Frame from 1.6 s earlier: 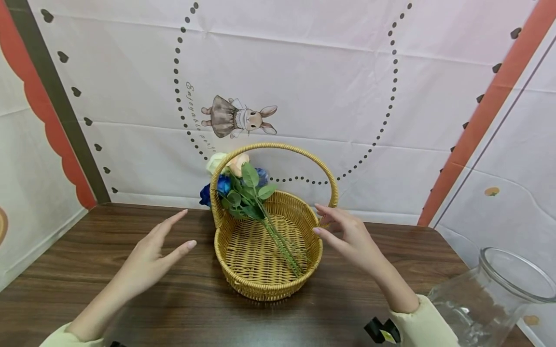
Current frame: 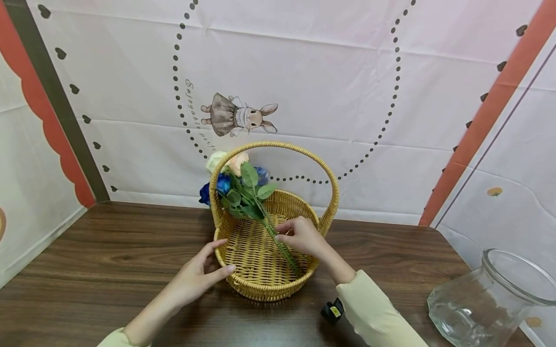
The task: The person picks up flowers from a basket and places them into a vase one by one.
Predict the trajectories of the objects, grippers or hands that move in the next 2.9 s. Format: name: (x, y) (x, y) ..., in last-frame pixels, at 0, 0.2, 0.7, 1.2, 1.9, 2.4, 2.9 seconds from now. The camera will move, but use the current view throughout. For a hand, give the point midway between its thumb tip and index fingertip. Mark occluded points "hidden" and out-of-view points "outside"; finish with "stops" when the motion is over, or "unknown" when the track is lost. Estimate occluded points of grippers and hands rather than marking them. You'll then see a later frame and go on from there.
peach rose: (252, 187) (252, 188) (258, 182) (256, 170) (274, 189) (288, 204) (323, 201)
right hand: (271, 235) (272, 236) (274, 229) (277, 219) (302, 235) (322, 252) (358, 257)

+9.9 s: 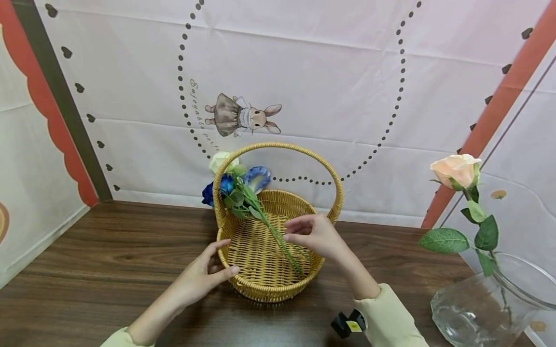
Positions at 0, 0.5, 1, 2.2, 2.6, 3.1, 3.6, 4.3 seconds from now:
white rose: (245, 191) (245, 191) (246, 190) (246, 188) (248, 182) (253, 168) (264, 166) (285, 188)
right hand: (281, 233) (273, 239) (272, 238) (272, 240) (273, 234) (281, 226) (298, 228) (329, 253)

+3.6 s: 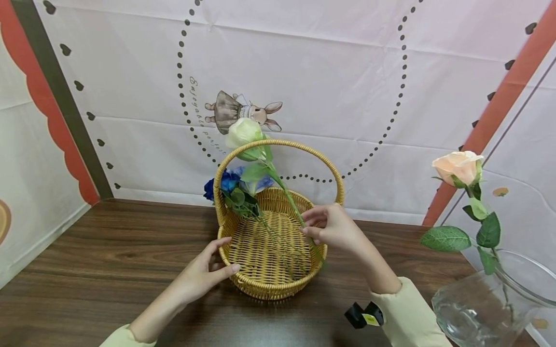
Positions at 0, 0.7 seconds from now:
white rose: (264, 164) (286, 186)
right hand: (299, 227) (330, 251)

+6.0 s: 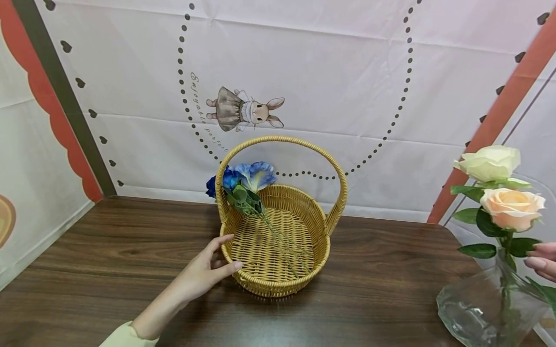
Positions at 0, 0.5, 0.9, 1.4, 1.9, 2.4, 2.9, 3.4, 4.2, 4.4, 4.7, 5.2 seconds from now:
blue rose: (247, 198) (247, 198) (247, 198) (247, 198) (247, 198) (247, 198) (247, 198) (247, 198) (249, 194) (252, 188) (255, 179) (270, 174)

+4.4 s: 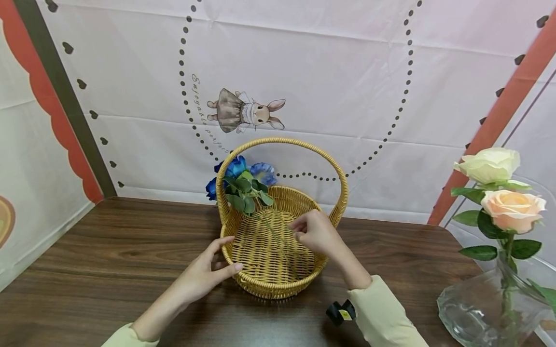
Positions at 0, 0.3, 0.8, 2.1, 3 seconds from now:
blue rose: (253, 189) (255, 180) (271, 176) (305, 202) (367, 201)
right hand: (291, 233) (294, 227) (308, 226) (355, 260) (420, 275)

